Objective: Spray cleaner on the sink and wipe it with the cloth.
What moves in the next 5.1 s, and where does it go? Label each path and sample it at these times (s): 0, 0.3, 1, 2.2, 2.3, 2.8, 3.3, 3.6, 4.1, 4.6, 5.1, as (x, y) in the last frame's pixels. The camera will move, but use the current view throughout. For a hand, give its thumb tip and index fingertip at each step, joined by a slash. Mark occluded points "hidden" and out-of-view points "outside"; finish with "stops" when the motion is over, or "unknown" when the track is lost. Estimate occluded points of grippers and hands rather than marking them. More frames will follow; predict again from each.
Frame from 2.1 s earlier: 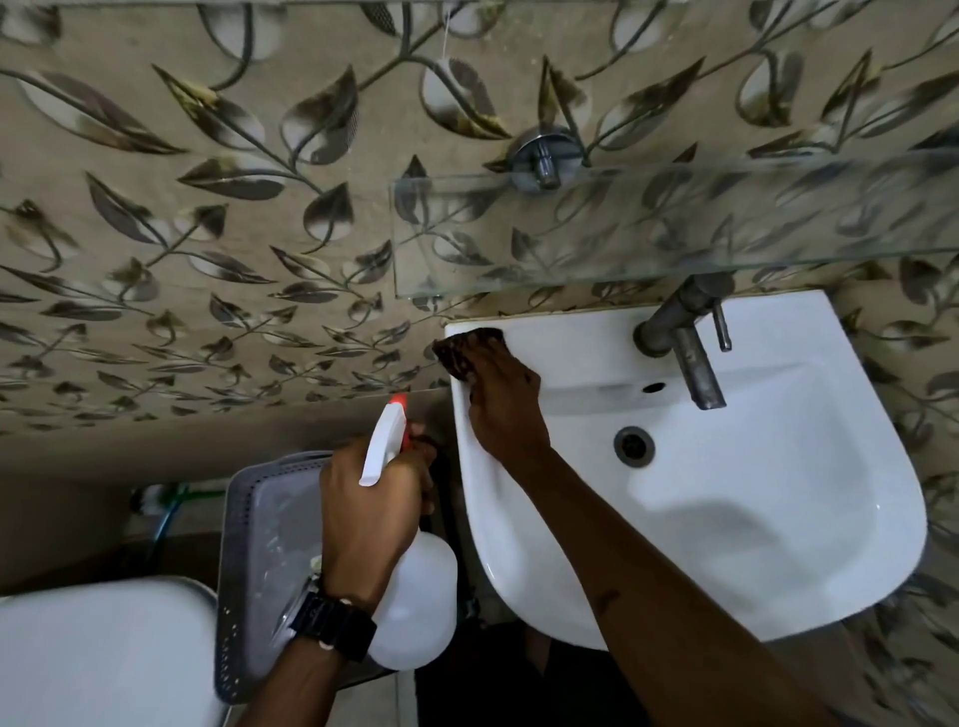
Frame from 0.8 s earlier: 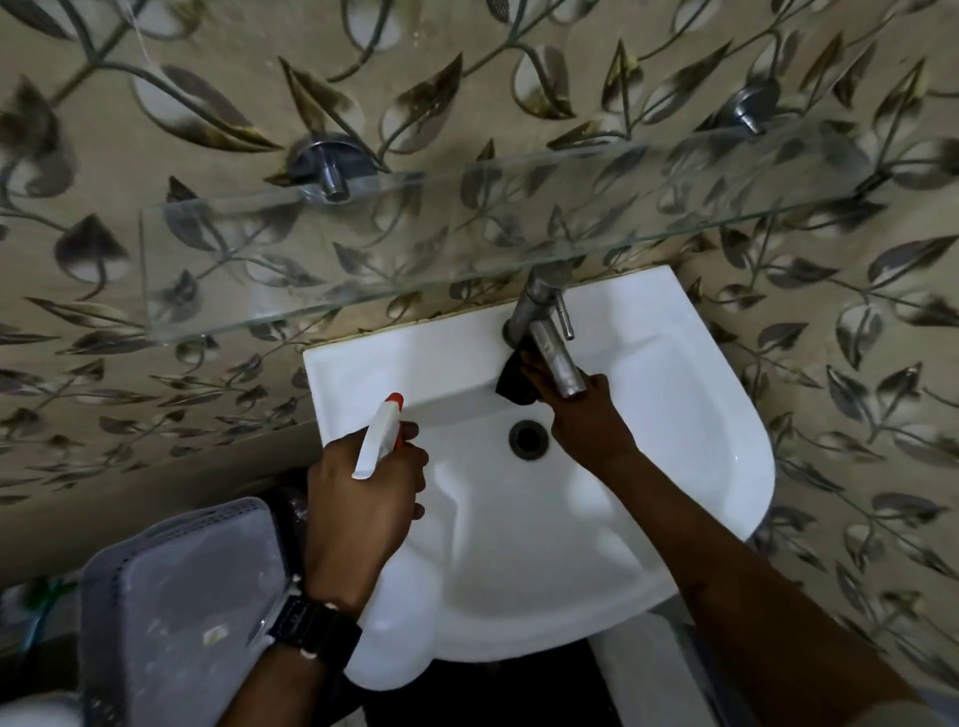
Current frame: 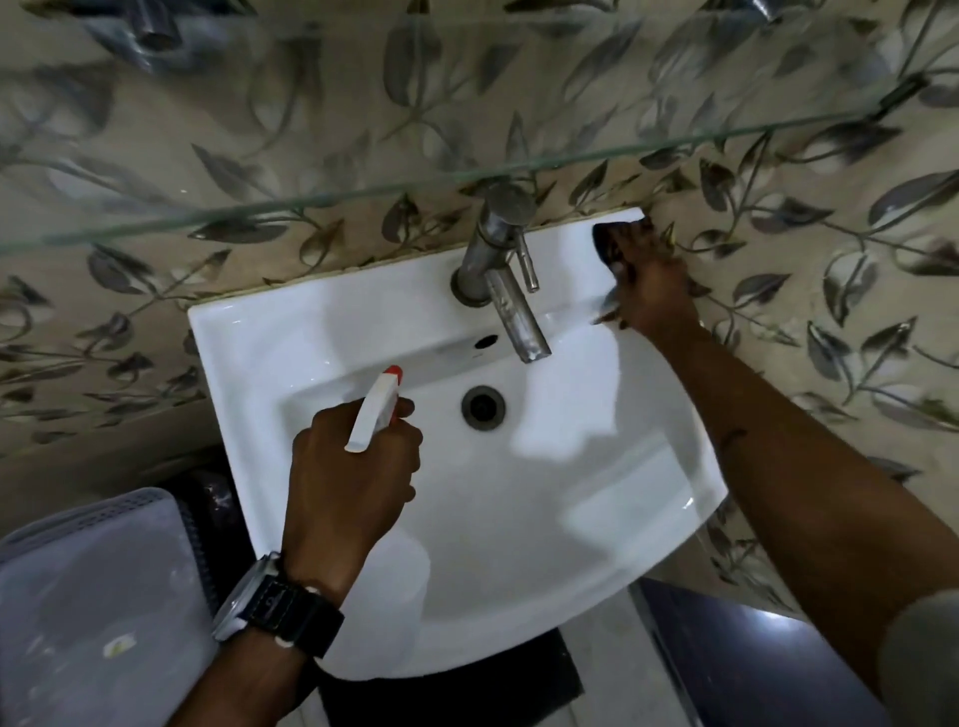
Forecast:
white spray bottle with red nozzle: (375, 547) (378, 554) (457, 622) (606, 575) (602, 579) (568, 726) outside outside outside outside outside
dark brown checked cloth: (614, 255) (626, 265) (718, 351) (877, 554) (867, 555) (913, 617) (852, 639) (735, 613) (710, 355) (648, 310) (662, 499)
left hand: (396, 434)/(416, 397) (401, 431)/(424, 406) (513, 512)/(538, 503) (679, 472)/(655, 490) (678, 478)/(659, 493) (642, 604)/(630, 644) outside outside (321, 676)/(333, 656) (249, 614)/(274, 543) (282, 632)/(313, 585)
right hand: (617, 270)/(614, 234) (642, 282)/(635, 245) (732, 326)/(715, 311) (888, 563)/(898, 531) (875, 562)/(883, 530) (929, 622)/(950, 597) (864, 641)/(894, 655) (754, 603)/(756, 543) (728, 355)/(710, 332) (640, 345)/(659, 289) (664, 523)/(661, 483)

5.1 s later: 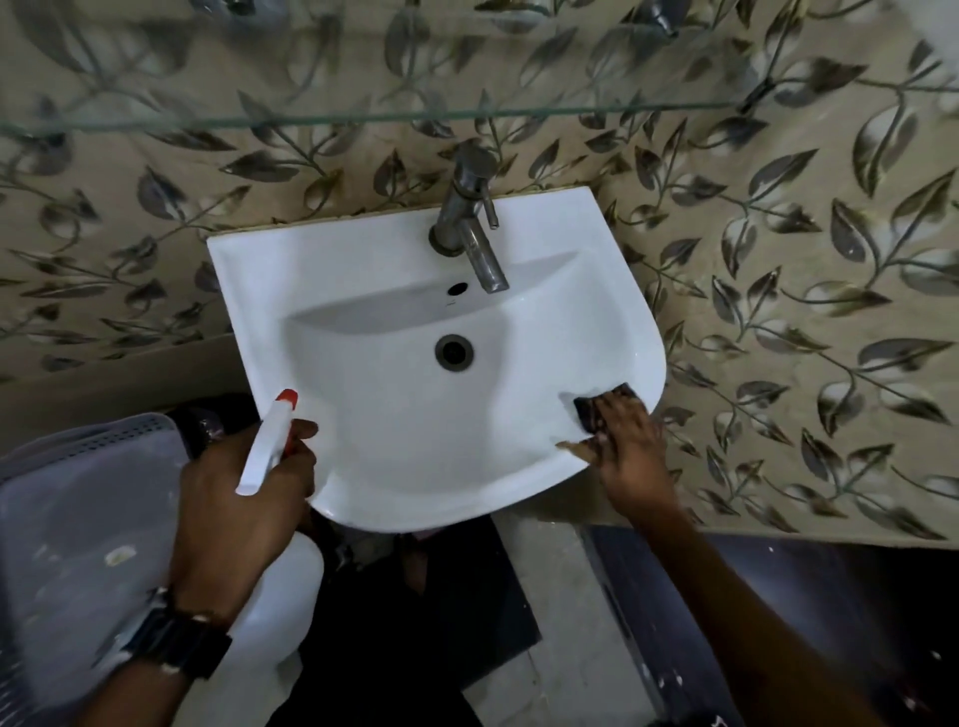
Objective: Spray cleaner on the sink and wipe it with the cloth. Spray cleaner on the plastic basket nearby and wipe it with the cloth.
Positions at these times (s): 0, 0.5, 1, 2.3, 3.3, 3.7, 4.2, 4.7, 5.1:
white spray bottle with red nozzle: (270, 547) (226, 567) (194, 532) (430, 505) (419, 413) (363, 424) (255, 427) outside outside
dark brown checked cloth: (598, 415) (397, 494) (272, 388) (581, 419) (574, 228) (499, 240) (546, 328) (166, 455) (49, 530)
left hand: (302, 456)/(325, 427) (247, 463)/(266, 475) (211, 434)/(216, 463) (463, 405)/(475, 417) (429, 341)/(447, 336) (369, 340)/(393, 317) (237, 335)/(262, 313) outside outside
right hand: (598, 430)/(599, 405) (395, 536)/(393, 476) (261, 442)/(277, 368) (593, 441)/(588, 402) (580, 222)/(582, 194) (491, 268)/(483, 224) (558, 314)/(546, 281) (149, 411)/(127, 360) (22, 517)/outside

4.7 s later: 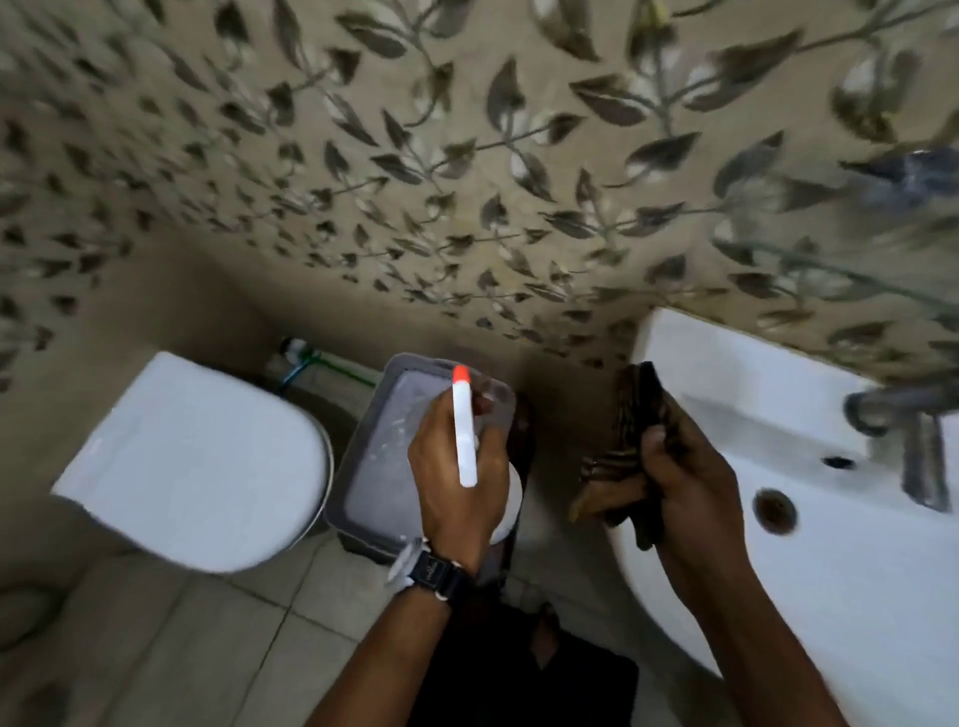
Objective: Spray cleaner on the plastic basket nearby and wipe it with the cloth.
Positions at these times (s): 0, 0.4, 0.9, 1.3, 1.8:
white spray bottle with red nozzle: (474, 468) (367, 488) (385, 487) (395, 492) (401, 491)
dark brown checked cloth: (629, 457) (450, 424) (416, 416) stops
left hand: (487, 421)/(487, 407) (366, 448)/(358, 450) (397, 452)/(375, 462) (402, 458)/(380, 466) (416, 458)/(383, 467)
right hand: (650, 425)/(647, 382) (447, 406)/(434, 387) (429, 437)/(413, 400) (439, 434)/(432, 409) (437, 437)/(430, 405)

